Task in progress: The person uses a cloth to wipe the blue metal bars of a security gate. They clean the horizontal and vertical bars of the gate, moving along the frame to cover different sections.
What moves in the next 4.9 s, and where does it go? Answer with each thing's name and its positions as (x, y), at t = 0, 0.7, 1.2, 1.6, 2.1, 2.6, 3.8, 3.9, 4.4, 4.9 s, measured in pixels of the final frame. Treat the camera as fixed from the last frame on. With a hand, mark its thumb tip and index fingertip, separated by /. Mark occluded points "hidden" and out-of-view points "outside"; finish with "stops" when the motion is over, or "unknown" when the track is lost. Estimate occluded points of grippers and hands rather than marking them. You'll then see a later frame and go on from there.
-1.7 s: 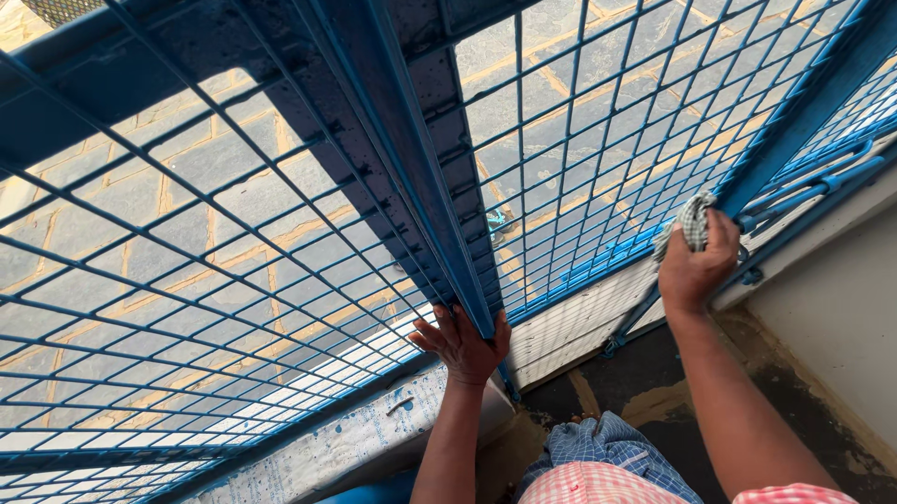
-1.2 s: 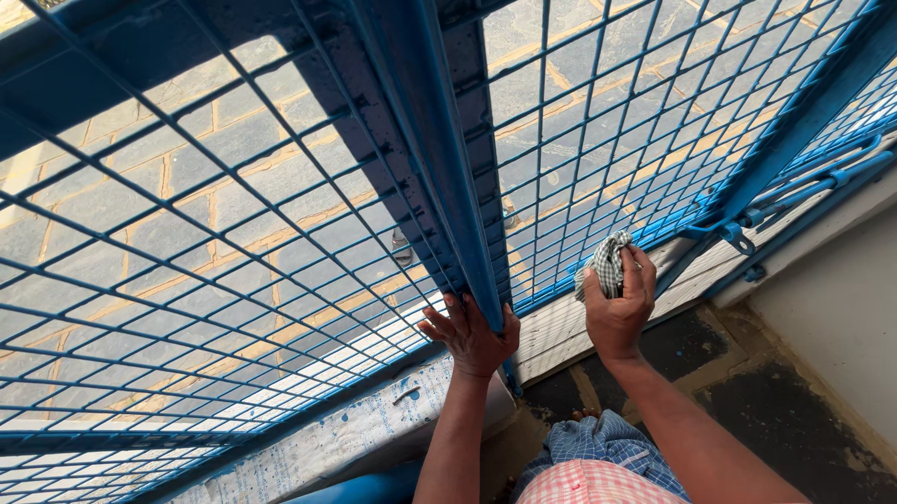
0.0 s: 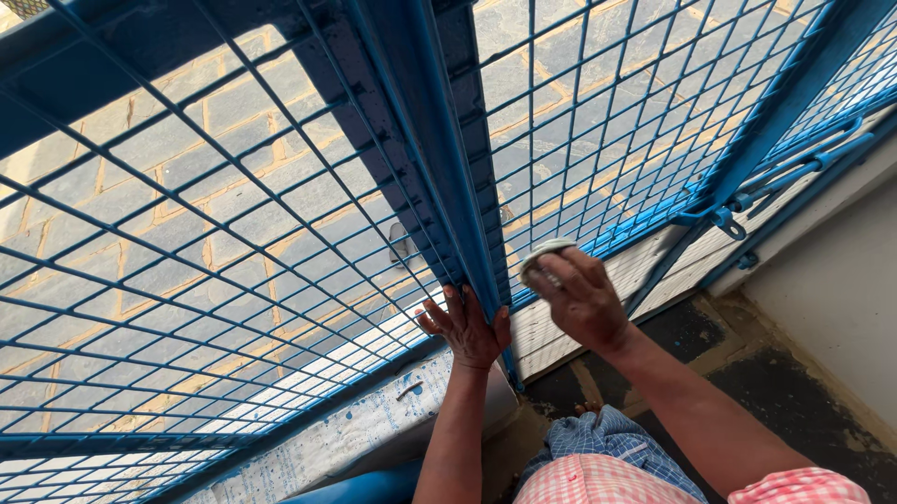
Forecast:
green and white checkered cloth: (544, 262) (632, 199) (752, 145) (755, 160) (699, 184) (670, 174) (539, 239) (526, 232) (625, 178) (684, 152)
right hand: (542, 280)/(527, 270) (632, 219)/(616, 209) (748, 161)/(760, 134) (750, 174)/(773, 151) (700, 187)/(711, 173) (665, 186)/(675, 161) (528, 271)/(524, 269) (517, 265)/(503, 259) (629, 195)/(606, 186) (691, 170)/(674, 146)

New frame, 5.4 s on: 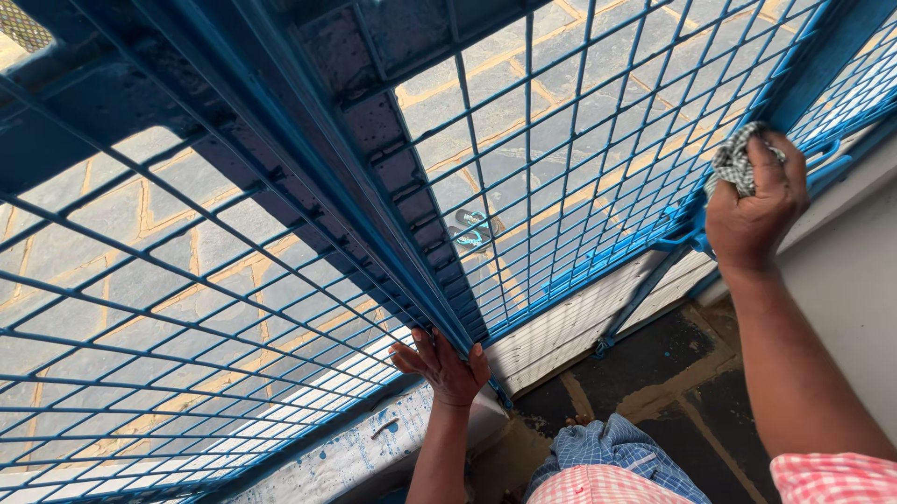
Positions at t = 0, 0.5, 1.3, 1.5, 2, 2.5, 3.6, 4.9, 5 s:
green and white checkered cloth: (739, 161) (636, 228) (483, 284) (505, 271) (657, 178) (719, 148) (581, 222) (704, 132) (732, 123)
left hand: (473, 348)/(433, 324) (474, 348)/(434, 323) (476, 348)/(434, 326) (474, 346)/(432, 325) (470, 349)/(432, 328) (477, 374)/(448, 369) (551, 308)/(534, 274) stops
right hand: (737, 172)/(744, 146) (632, 237)/(643, 206) (471, 313)/(455, 306) (492, 303)/(477, 295) (663, 189)/(641, 178) (716, 159)/(730, 131) (572, 237)/(581, 217) (713, 151)/(688, 140) (735, 131)/(719, 119)

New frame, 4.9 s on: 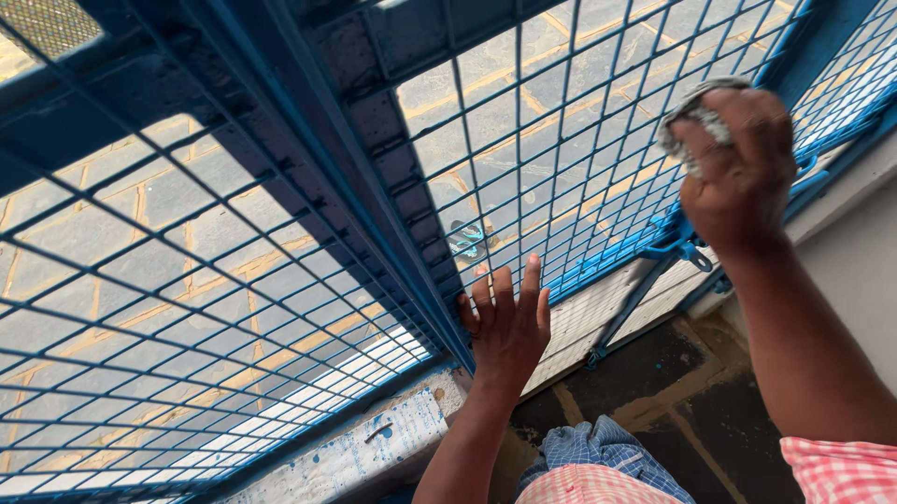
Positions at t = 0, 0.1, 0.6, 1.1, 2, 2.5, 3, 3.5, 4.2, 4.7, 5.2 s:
green and white checkered cloth: (698, 119) (725, 110) (795, 42) (567, 158) (631, 139) (463, 271) (483, 352) (474, 405) (347, 350) (457, 416) (418, 444)
left hand: (544, 293)/(534, 261) (545, 293)/(533, 260) (546, 291)/(535, 261) (548, 285)/(529, 252) (560, 305)/(531, 266) (546, 394)/(539, 378) (521, 459)/(516, 446) outside outside outside/(426, 466) (444, 473)/(403, 422)
right hand: (707, 137)/(683, 127) (728, 118)/(712, 105) (803, 71)/(823, 18) (553, 192)/(553, 142) (625, 158)/(610, 131) (462, 287)/(446, 282) (480, 360)/(449, 351) (479, 423)/(459, 401) (366, 345)/(315, 358) (451, 419)/(450, 388) outside/(464, 428)

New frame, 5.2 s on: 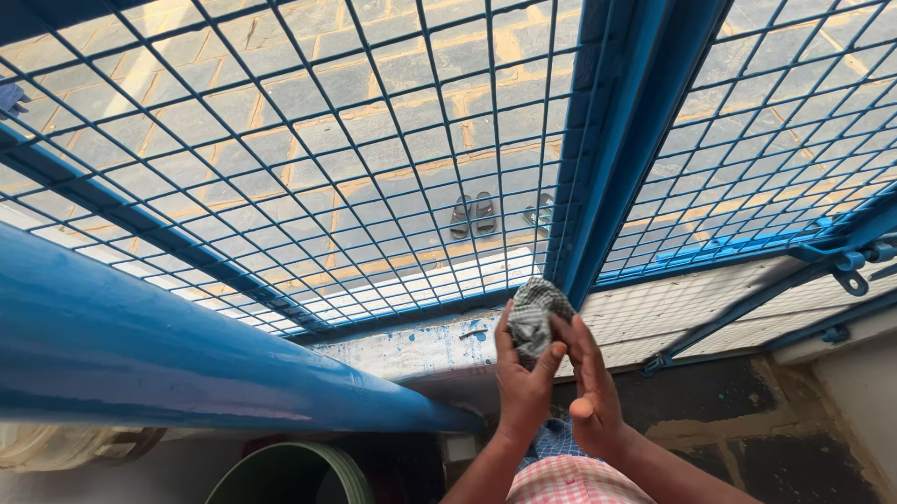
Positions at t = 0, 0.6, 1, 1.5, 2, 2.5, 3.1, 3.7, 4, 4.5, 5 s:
green and white checkered cloth: (537, 319) (525, 312) (518, 287) (529, 292) (532, 290) (537, 264) (540, 270) (544, 266) (544, 275) (545, 276) (544, 291)
left hand: (558, 349)/(517, 304) (533, 333)/(514, 298) (508, 311)/(503, 277) (521, 312)/(533, 281) (523, 303)/(535, 279) (530, 275)/(543, 250) (542, 280)/(546, 255) (545, 281)/(553, 255) (546, 288)/(552, 262) (551, 288)/(555, 265) (545, 303)/(549, 282)
right hand: (585, 411)/(581, 321) (547, 345)/(537, 328) (601, 272)/(619, 243) (592, 232)/(631, 192) (594, 229)/(635, 190) (594, 227)/(633, 188) (596, 227)/(632, 187) (600, 226)/(636, 188) stops

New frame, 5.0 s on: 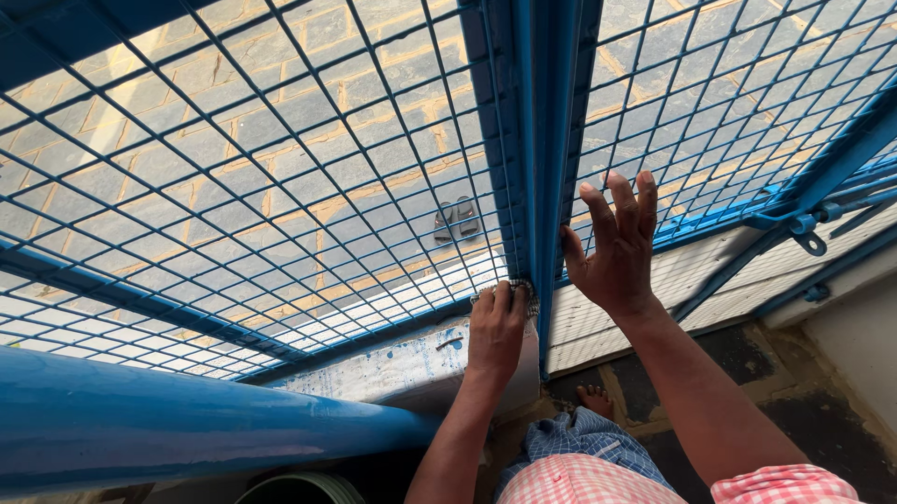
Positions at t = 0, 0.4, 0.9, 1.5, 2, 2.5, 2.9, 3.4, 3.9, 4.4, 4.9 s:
green and white checkered cloth: (514, 295) (495, 289) (519, 295) (521, 296) (513, 271) (505, 267) (509, 280) (504, 274) (495, 277) (496, 267) (489, 306)
left hand: (517, 307)/(518, 286) (488, 302)/(490, 269) (513, 306)/(513, 281) (512, 311)/(518, 295) (516, 288)/(514, 261) (508, 287)/(511, 262) (513, 293)/(515, 271) (523, 291)/(515, 264) (508, 291)/(505, 265) (499, 280)/(488, 251) (504, 337)/(466, 303)
right hand: (558, 229)/(584, 190) (557, 230)/(584, 191) (562, 230)/(587, 191) (556, 232)/(585, 192) (557, 231)/(586, 191) (556, 231)/(583, 191) (558, 232)/(581, 191) (559, 232)/(586, 187) (553, 228)/(585, 186) (554, 231)/(588, 187) (500, 363)/(511, 286)

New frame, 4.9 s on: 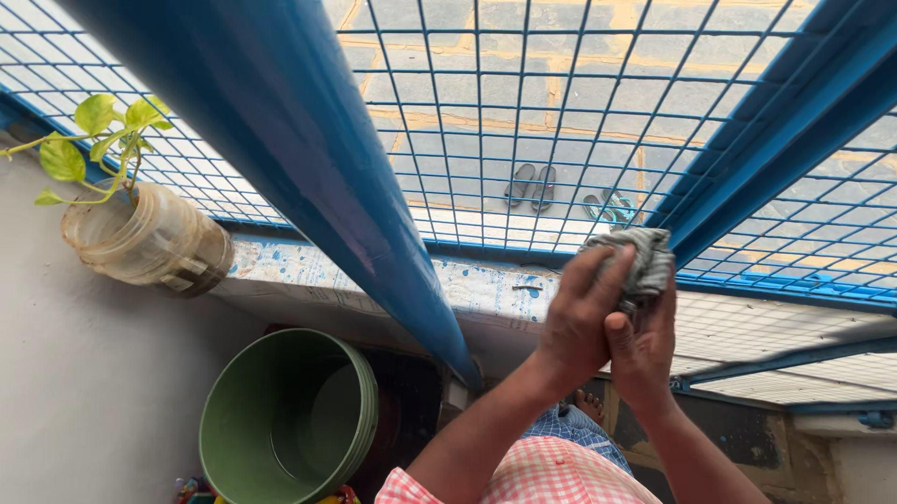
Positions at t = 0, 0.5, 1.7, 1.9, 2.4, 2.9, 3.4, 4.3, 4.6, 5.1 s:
green and white checkered cloth: (634, 263) (670, 237) (672, 240) (657, 232) (650, 240) (657, 235) (634, 261) (624, 267) (611, 271) (669, 239)
left hand: (629, 300)/(625, 246) (522, 350)/(512, 339) (466, 307)/(382, 285) (464, 304)/(380, 281) (468, 306)/(382, 284) (547, 341)/(546, 297) (546, 326)/(544, 291) (546, 331)/(537, 281) stops
right hand: (616, 320)/(658, 258) (675, 249)/(676, 226) (664, 248)/(676, 229) (654, 244)/(664, 223) (645, 249)/(655, 234) (654, 248)/(662, 227) (634, 273)/(643, 250) (629, 278)/(629, 258) (617, 288)/(619, 259) (668, 252)/(680, 234)

